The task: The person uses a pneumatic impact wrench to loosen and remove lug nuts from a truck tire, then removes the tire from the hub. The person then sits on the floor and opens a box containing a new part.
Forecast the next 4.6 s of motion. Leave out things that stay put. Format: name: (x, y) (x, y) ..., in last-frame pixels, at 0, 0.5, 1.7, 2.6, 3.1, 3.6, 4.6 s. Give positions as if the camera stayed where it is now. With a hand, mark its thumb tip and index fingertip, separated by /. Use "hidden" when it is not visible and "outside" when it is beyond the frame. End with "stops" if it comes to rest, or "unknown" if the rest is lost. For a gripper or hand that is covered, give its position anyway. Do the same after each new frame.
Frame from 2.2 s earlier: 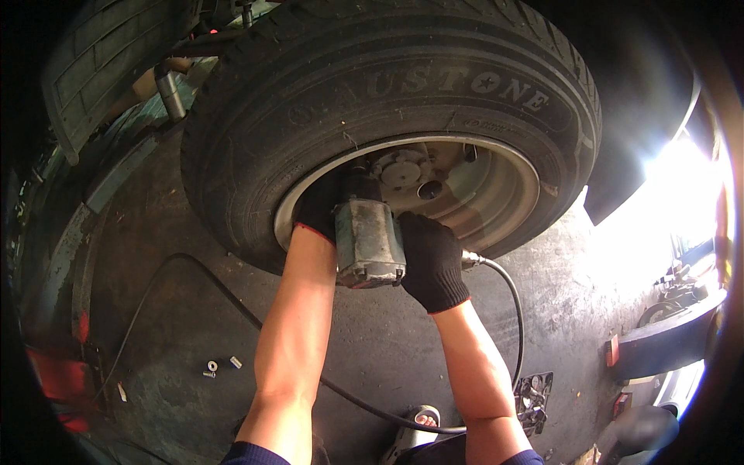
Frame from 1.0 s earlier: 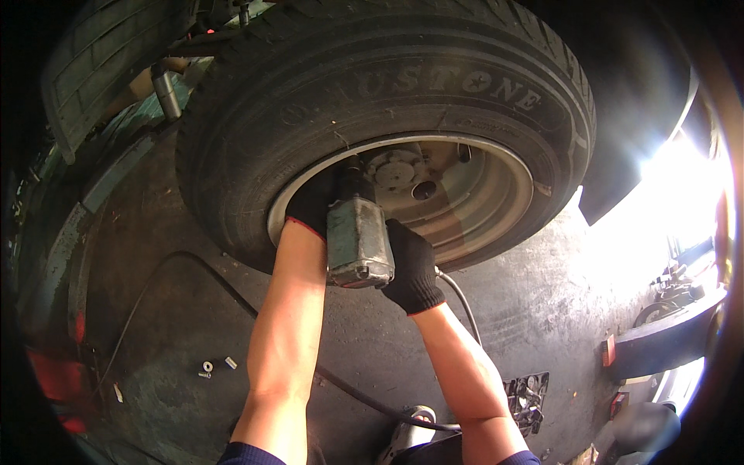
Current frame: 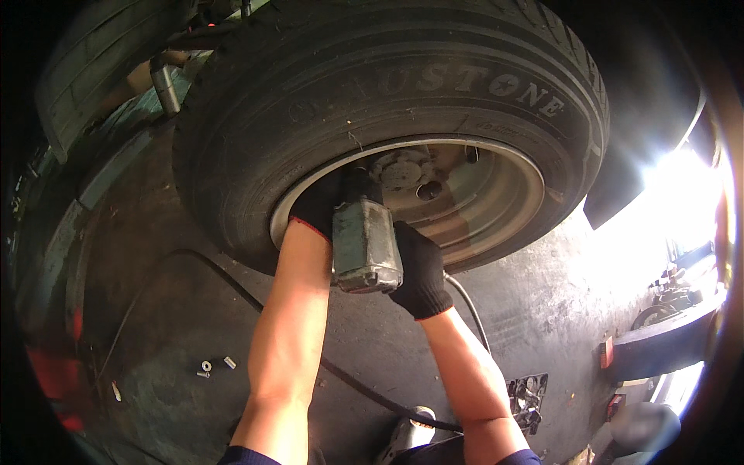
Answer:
pneumatic impact wrench: (365, 239) (366, 234) (386, 249) (399, 209) (409, 203) (407, 200) (404, 190)
truck tire on steel rim: (399, 163) (399, 163) (399, 163) (423, 160) (446, 153) stops
left hand: (342, 138)/(355, 136) (342, 135)/(356, 134) (365, 138)/(382, 140) (408, 143)/(418, 150) (449, 218)/(391, 164) (445, 214)/(388, 161) (453, 221)/(414, 160)
right hand: (377, 258)/(387, 235) (384, 251)/(394, 230) (381, 263)/(389, 233) (382, 236)/(398, 199) (412, 239)/(419, 207) (410, 238)/(421, 207) (378, 242)/(410, 196)

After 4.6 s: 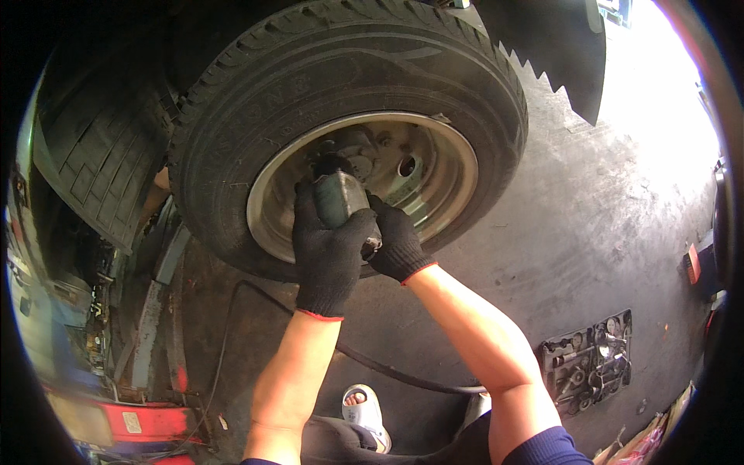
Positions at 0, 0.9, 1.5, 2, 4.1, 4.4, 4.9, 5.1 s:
pneumatic impact wrench: (341, 200) (345, 199) (346, 199) (347, 201) (322, 205) (327, 204) (323, 205) (332, 205)
left hand: (366, 214)/(326, 176) (347, 203)/(311, 176) (345, 202)/(313, 175) (344, 205)/(314, 177) (307, 205)/(294, 173) (303, 201)/(297, 169) (299, 202)/(292, 174) (308, 200)/(297, 171)
right hand: (356, 246)/(366, 196) (381, 225)/(380, 196) (380, 220)/(380, 195) (386, 227)/(378, 189) (344, 230)/(350, 210) (334, 228)/(341, 206) (347, 228)/(351, 208) (352, 223)/(355, 205)

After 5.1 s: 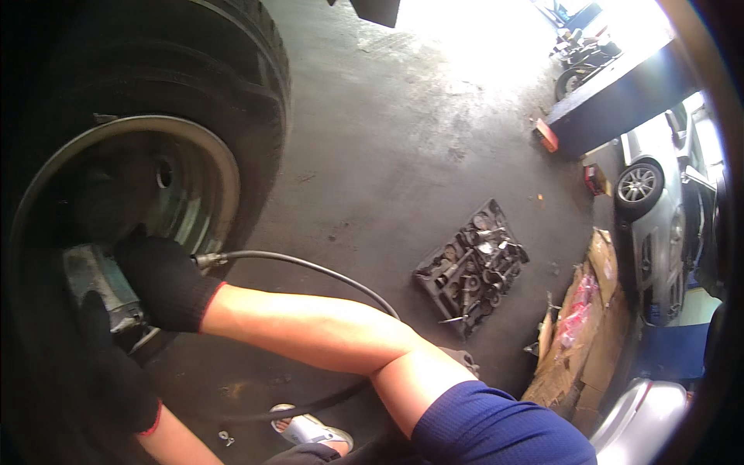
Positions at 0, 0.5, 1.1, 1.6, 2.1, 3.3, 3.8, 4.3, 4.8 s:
pneumatic impact wrench: (102, 285) (109, 275) (105, 274) (105, 276) (106, 272) (113, 275) (130, 300) (146, 243) (151, 225)
left hand: (77, 302)/(52, 275) (101, 302)/(58, 254) (109, 294)/(68, 242) (107, 291)/(69, 238) (110, 291)/(68, 239) (52, 242)/(66, 212) (74, 224)/(86, 211) (93, 182)/(108, 169) (91, 174)/(112, 160)
right hand: (135, 287)/(127, 262) (154, 283)/(140, 241) (134, 313)/(121, 270) (128, 315)/(124, 284) (136, 313)/(126, 271) (137, 304)/(128, 245) (160, 320)/(145, 279) (169, 277)/(161, 238) (158, 271)/(152, 229)

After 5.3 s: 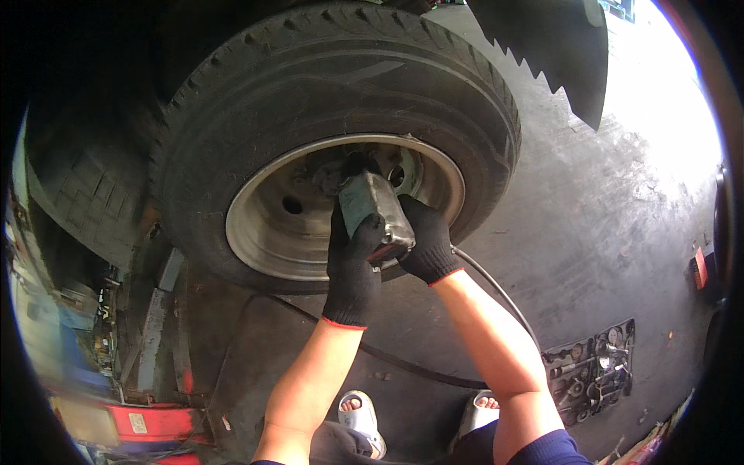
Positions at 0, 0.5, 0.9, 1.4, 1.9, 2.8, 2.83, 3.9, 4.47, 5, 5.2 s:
left hand: (371, 221)/(357, 190) (377, 212)/(354, 182) (372, 207)/(351, 178) (375, 201)/(349, 175) (373, 203)/(348, 178) (374, 203)/(346, 173) stops
right hand: (384, 239)/(391, 215) (389, 240)/(394, 212) (387, 233)/(391, 203) (386, 235)/(394, 202) (394, 238)/(396, 201) (385, 238)/(394, 200) (385, 238)/(394, 200) (377, 235)/(387, 205) stops

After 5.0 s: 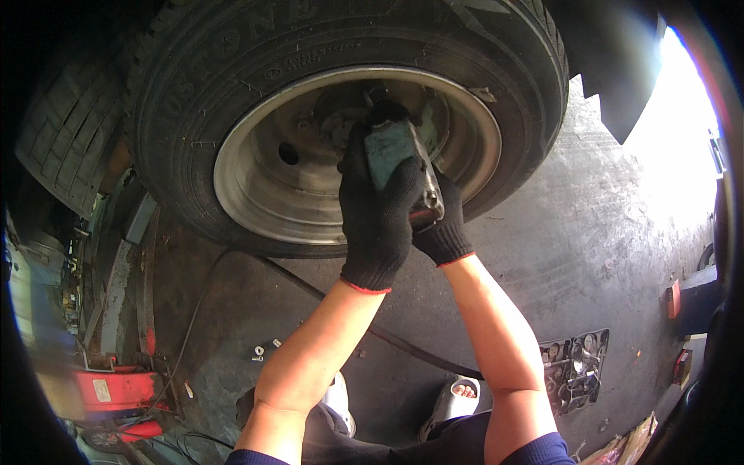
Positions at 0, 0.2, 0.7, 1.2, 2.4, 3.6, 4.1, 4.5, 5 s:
pneumatic impact wrench: (398, 158) (397, 157) (403, 157) (400, 159) (444, 157) (399, 187) stops
truck tire on steel rim: (350, 126) (350, 126) (350, 126) (350, 126) (350, 126) (350, 126) (350, 126) (350, 126) (362, 135)
black tool tray with tools: (574, 370) (574, 370) (574, 370) (574, 370) (574, 370) (574, 370) (588, 352) (591, 358) (613, 356)
left hand: (411, 164)/(367, 123) (411, 164)/(367, 123) (418, 163)/(374, 119) (412, 162)/(371, 123) (393, 183)/(394, 165) unknown
right hand: (385, 208)/(403, 170) (387, 210)/(402, 172) (394, 196)/(399, 175) (415, 180)/(398, 166) (414, 206)/(423, 178) (503, 381)/(518, 363) (502, 375)/(503, 355) (528, 390)/(528, 372) (541, 294)/(549, 268)

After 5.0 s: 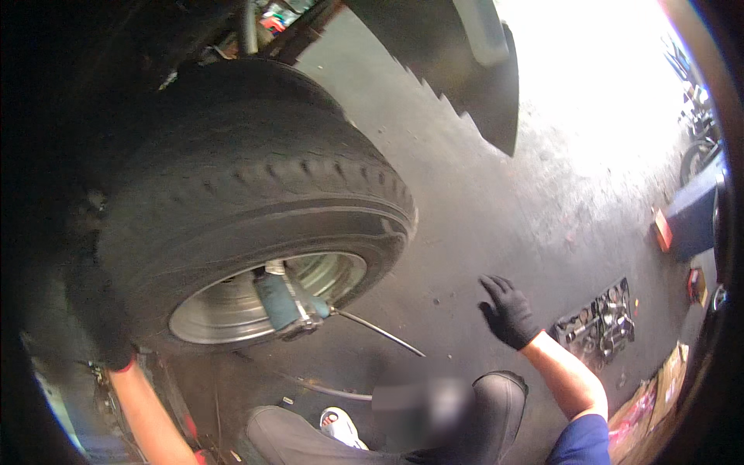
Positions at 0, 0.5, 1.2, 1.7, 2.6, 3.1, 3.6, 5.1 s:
truck tire on steel rim: (258, 250) (248, 244) (273, 239) (302, 199) (292, 219) (311, 201) (310, 207) (281, 226)
left hand: (115, 266)/(100, 242) (117, 256)/(100, 235) (147, 252)/(103, 232) (119, 272)/(92, 247) (76, 238)/(84, 194) (89, 227)/(97, 190) (94, 217)/(102, 183) (101, 226)/(103, 194)
right hand: (487, 310)/(488, 283) (198, 204)/(184, 141) (249, 139)/(256, 122) (375, 58)/(358, 35) (335, 85)/(328, 53) (396, 48)/(387, 28) (370, 54)/(362, 30) (243, 103)/(261, 90)

